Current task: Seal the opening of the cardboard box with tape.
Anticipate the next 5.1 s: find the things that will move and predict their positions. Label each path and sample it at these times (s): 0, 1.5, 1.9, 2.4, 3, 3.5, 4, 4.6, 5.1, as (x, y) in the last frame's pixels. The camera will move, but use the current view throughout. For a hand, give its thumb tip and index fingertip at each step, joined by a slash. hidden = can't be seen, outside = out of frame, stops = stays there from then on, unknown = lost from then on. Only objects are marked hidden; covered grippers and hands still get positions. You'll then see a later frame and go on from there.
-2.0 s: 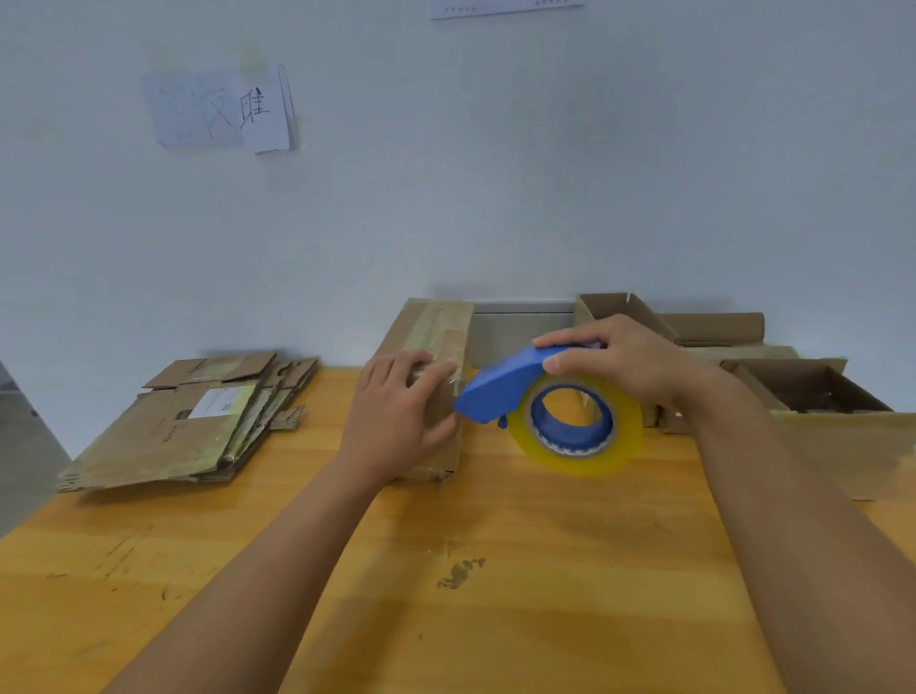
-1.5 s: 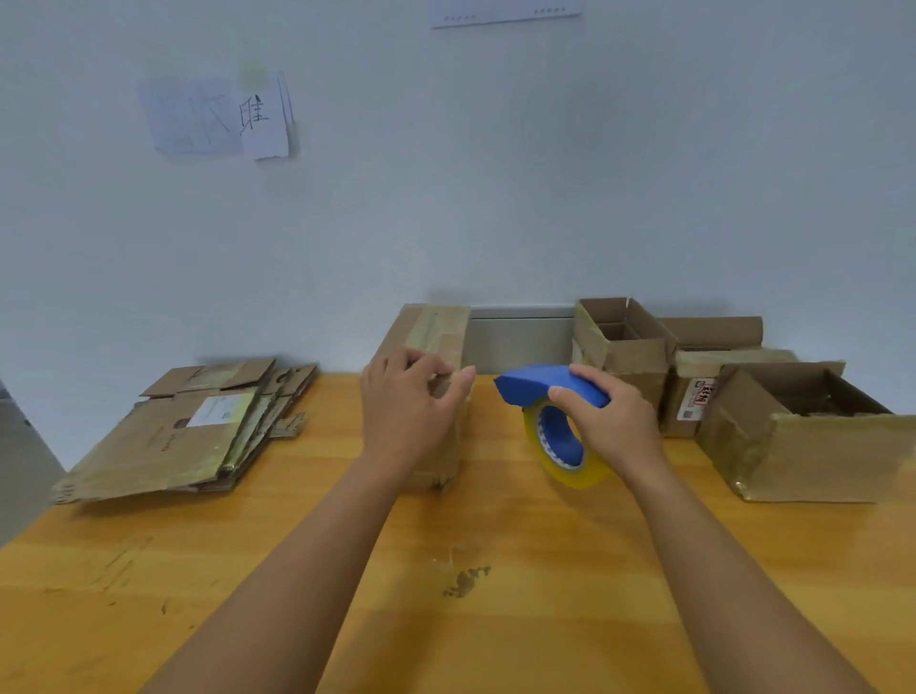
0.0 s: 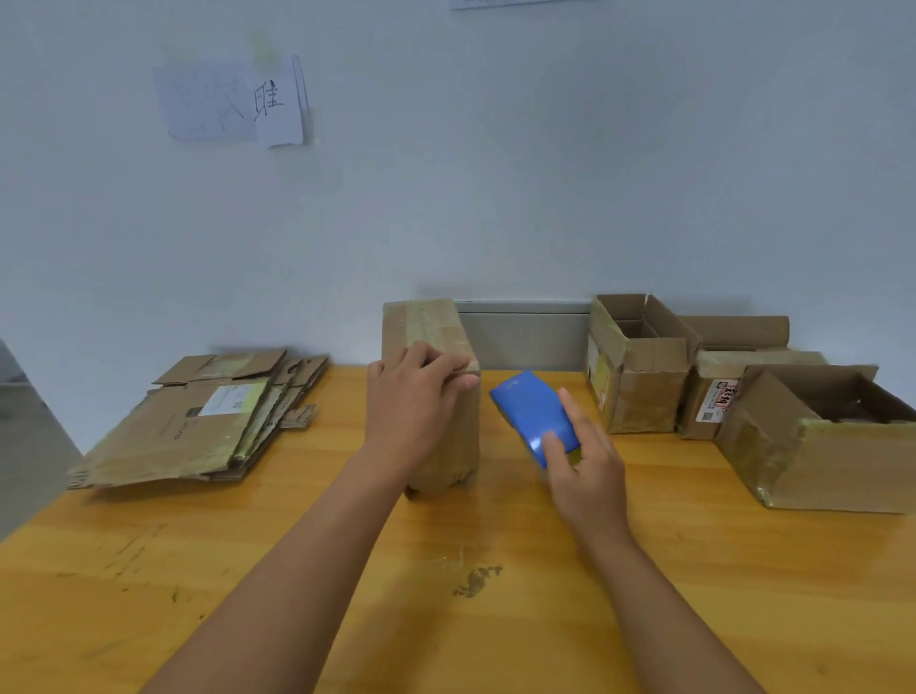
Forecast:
blue tape dispenser with yellow roll: (537, 419) (604, 502) stops
long narrow cardboard box: (432, 392) (427, 388) (435, 384) (457, 379) (459, 379) (476, 373) (462, 376) stops
left hand: (469, 370)/(463, 357) (423, 390)/(407, 355) (417, 369)/(416, 349) (432, 375)/(437, 352) (428, 376)/(446, 355) (452, 374)/(436, 343) (450, 372)/(452, 353) (460, 376)/(455, 357) (450, 377)/(455, 356)
right hand: (548, 433)/(559, 387) (450, 378)/(454, 352) (450, 379)/(463, 350) (477, 373)/(473, 352) (486, 371)/(473, 352) (494, 367)/(490, 351) (481, 374)/(475, 353) (493, 377)/(488, 345) (503, 379)/(490, 348)

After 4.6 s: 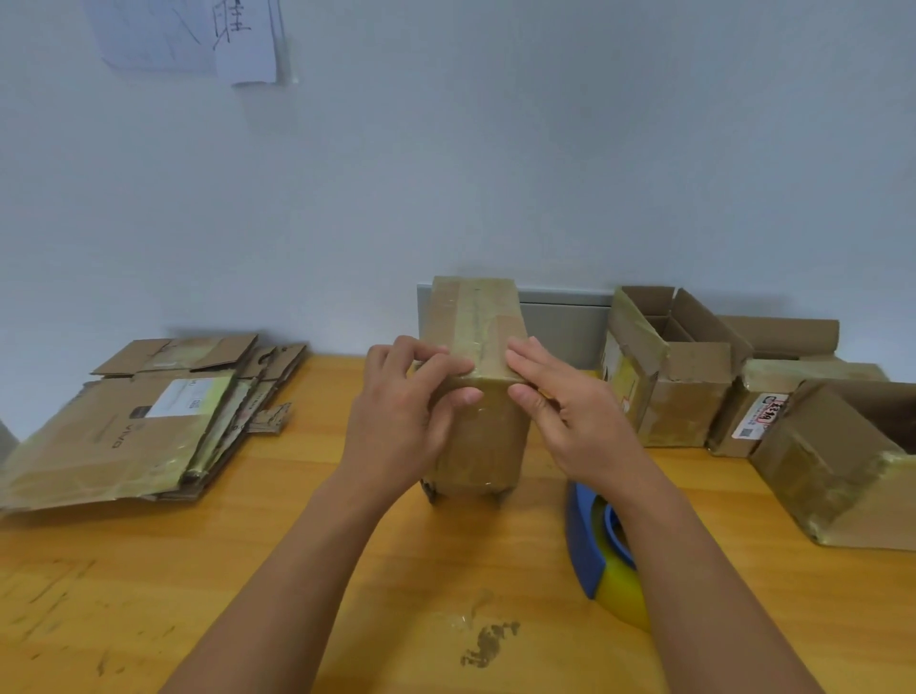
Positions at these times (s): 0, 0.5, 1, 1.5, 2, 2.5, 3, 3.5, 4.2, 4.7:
long narrow cardboard box: (475, 386) (476, 387) (452, 369) (468, 398) (462, 349) (446, 397) (442, 404) (701, 377) (855, 525) (852, 516)
left hand: (475, 389)/(468, 363) (461, 389)/(468, 362) (459, 368)/(391, 303) (471, 427)/(407, 346) (437, 491)/(411, 426) (413, 487)/(392, 434) (434, 495)/(396, 464) (834, 612)/(781, 550) outside (859, 587)/(747, 478)
right hand: (515, 391)/(508, 349) (527, 393)/(511, 352) (485, 412)/(498, 354) (475, 442)/(510, 399) (469, 418)/(491, 393) (441, 489)/(493, 414) (447, 457)/(481, 412) outside outside outside

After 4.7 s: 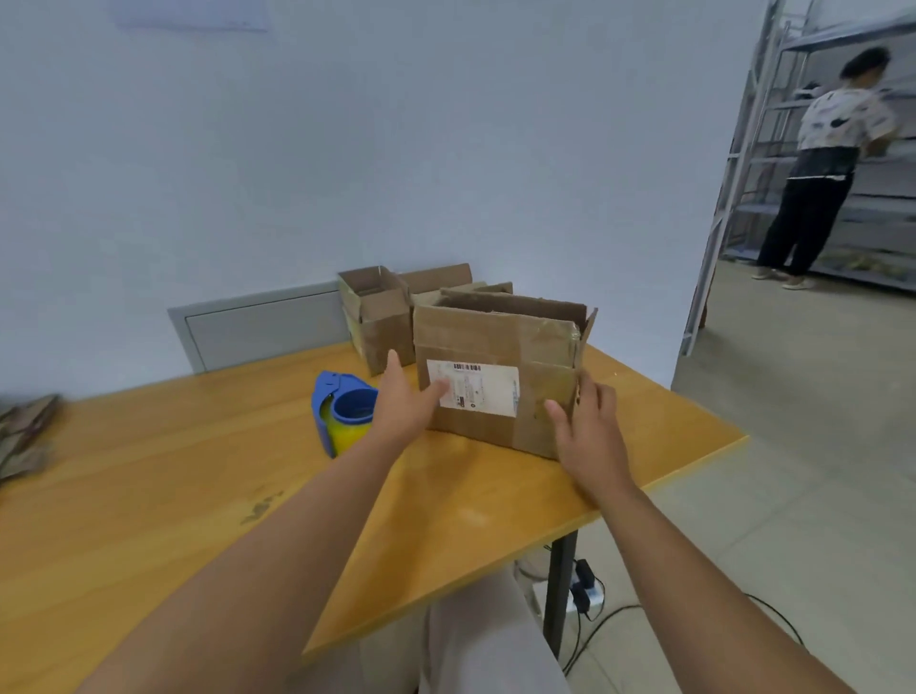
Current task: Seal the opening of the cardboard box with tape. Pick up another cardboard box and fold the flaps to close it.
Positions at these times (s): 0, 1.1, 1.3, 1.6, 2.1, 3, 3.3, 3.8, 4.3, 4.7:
long narrow cardboard box: (501, 372) (544, 334) (544, 336) (447, 368) stops
cardboard box with barcode label and 100 print: outside outside outside outside outside outside outside outside (45, 446) (82, 425)
left hand: (443, 379)/(396, 351) (536, 423)/(524, 376) (524, 428)/(511, 380) (461, 418)/(439, 366) (186, 474)/(137, 426) outside outside outside outside outside
right hand: (549, 399)/(579, 369) (530, 399)/(565, 354) (536, 390)/(569, 352) (474, 393)/(499, 342) (211, 452)/(226, 385) (77, 508)/(102, 476) (74, 507)/(99, 476) (106, 456)/(122, 417) (156, 385)/(240, 336) (152, 399)/(241, 343)

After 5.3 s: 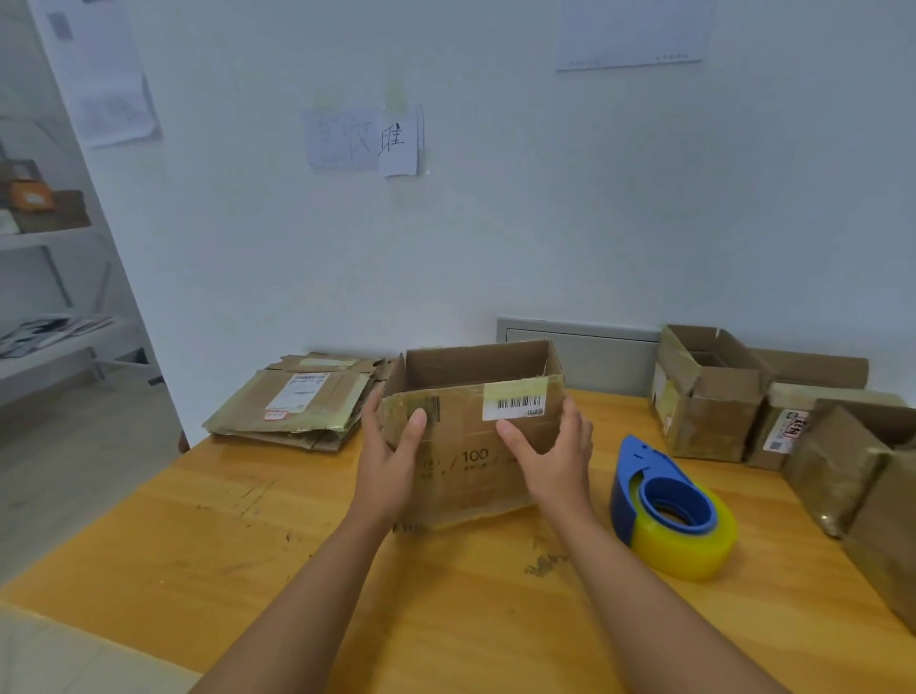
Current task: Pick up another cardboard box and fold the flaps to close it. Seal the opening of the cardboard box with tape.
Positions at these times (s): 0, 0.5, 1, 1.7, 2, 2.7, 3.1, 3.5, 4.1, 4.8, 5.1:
blue tape dispenser with yellow roll: (671, 508) (671, 508) (671, 508) (671, 508) (671, 508) (671, 508) (671, 508) (671, 508) (671, 508) (657, 485) (632, 485)
cardboard box with barcode label and 100 print: (472, 434) (470, 436) (467, 439) (471, 438) (469, 435) (467, 438) (468, 438) (475, 461) (474, 460) (477, 471) (476, 470)
left hand: (422, 408)/(396, 386) (417, 414)/(421, 401) (412, 406)/(396, 400) (436, 426)/(431, 409) (440, 426)/(430, 402) (452, 446)/(431, 388) (459, 455)/(441, 389) (462, 471)/(453, 399) (488, 484)/(474, 403) (490, 489)/(477, 406) (490, 485)/(488, 408)
right hand: (502, 423)/(561, 391) (514, 432)/(538, 408) (532, 417)/(553, 394) (532, 421)/(537, 401) (509, 444)/(519, 409) (493, 440)/(532, 373) (486, 448)/(510, 394) (495, 468)/(518, 404) (486, 484)/(516, 400) (626, 486)/(636, 442) (653, 464)/(644, 436)

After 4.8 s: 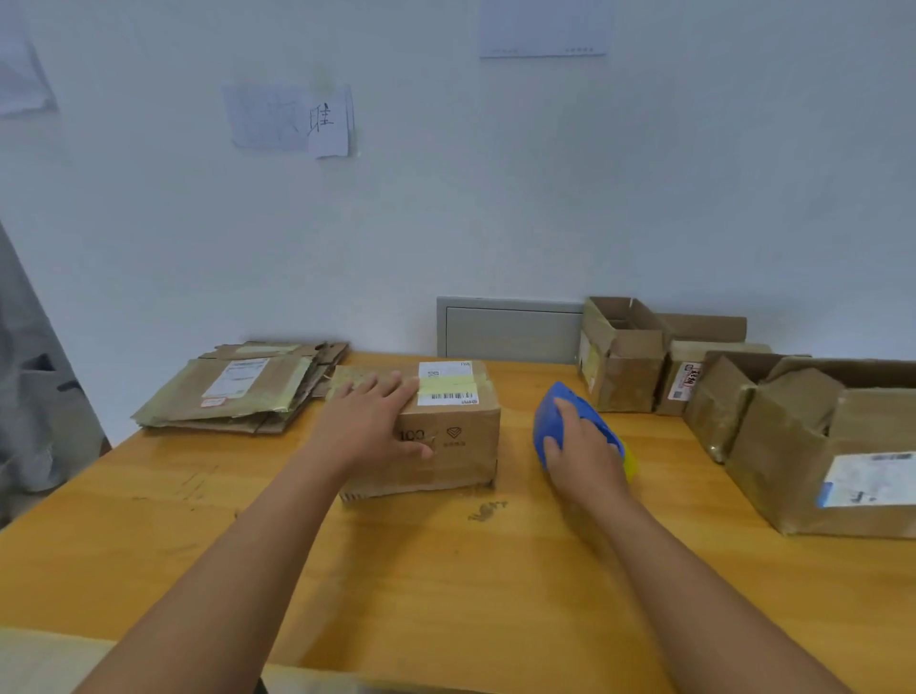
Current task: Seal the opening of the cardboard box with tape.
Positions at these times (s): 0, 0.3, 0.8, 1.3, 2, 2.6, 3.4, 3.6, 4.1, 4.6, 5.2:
blue tape dispenser with yellow roll: (580, 432) (559, 433) (555, 429) (510, 314) (498, 322) (484, 327) (476, 331) (466, 334) stops
cardboard box with barcode label and 100 print: (419, 429) (418, 429) (421, 426) (468, 414) (461, 412) (461, 412) (461, 412) (461, 412) (457, 415) (450, 409) (454, 408)
left hand: (433, 447)/(418, 374) (433, 443)/(428, 375) (433, 434)/(435, 373) (477, 433)/(465, 370) (419, 330)/(427, 340) (428, 326)/(437, 331) (378, 353)/(380, 365) (373, 366)/(376, 379) (373, 394)/(368, 393) (420, 383)/(388, 348) (429, 400)/(409, 351)
right hand: (554, 434)/(561, 397) (574, 413)/(567, 389) (548, 409)/(571, 389) (526, 291)/(528, 266) (529, 305)/(519, 275) (516, 313)/(501, 283) (482, 304)/(473, 286) (466, 306)/(456, 289) stops

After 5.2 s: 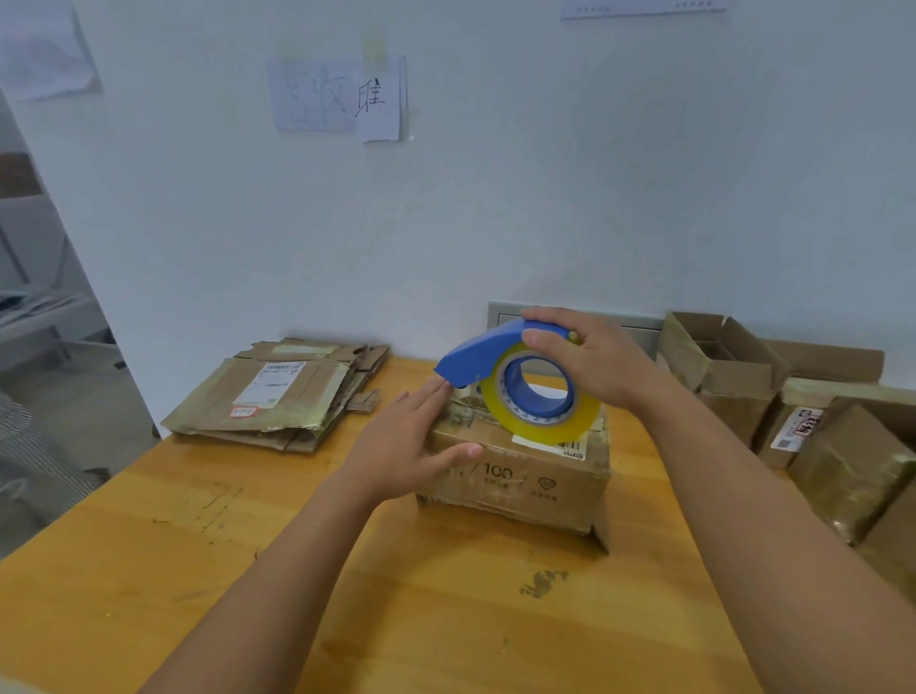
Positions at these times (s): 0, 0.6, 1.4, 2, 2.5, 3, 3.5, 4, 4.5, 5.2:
blue tape dispenser with yellow roll: (530, 378) (595, 382) (560, 413) (553, 410) (587, 414) (587, 415) (585, 413) (601, 423) (620, 448) (591, 448)
cardboard box with barcode label and 100 print: (514, 464) (521, 459) (517, 474) (513, 470) (519, 470) (517, 467) (511, 468) (523, 469) (512, 466) (498, 443)
left hand: (481, 446)/(458, 376) (486, 439)/(471, 381) (477, 483)/(460, 414) (508, 477)/(471, 405) (503, 473)/(492, 411) (530, 482)/(512, 411) (533, 485)/(519, 416) (531, 485)/(520, 416) (526, 480)/(527, 421) (545, 475)/(538, 413)
right hand: (529, 328)/(519, 314) (592, 338)/(577, 321) (545, 373)/(537, 355) (532, 368)/(527, 356) (575, 376)/(562, 359) (569, 371)/(563, 361) (564, 370)/(561, 360) (593, 384)/(584, 363) (613, 412)/(608, 388) (595, 417)/(604, 389)

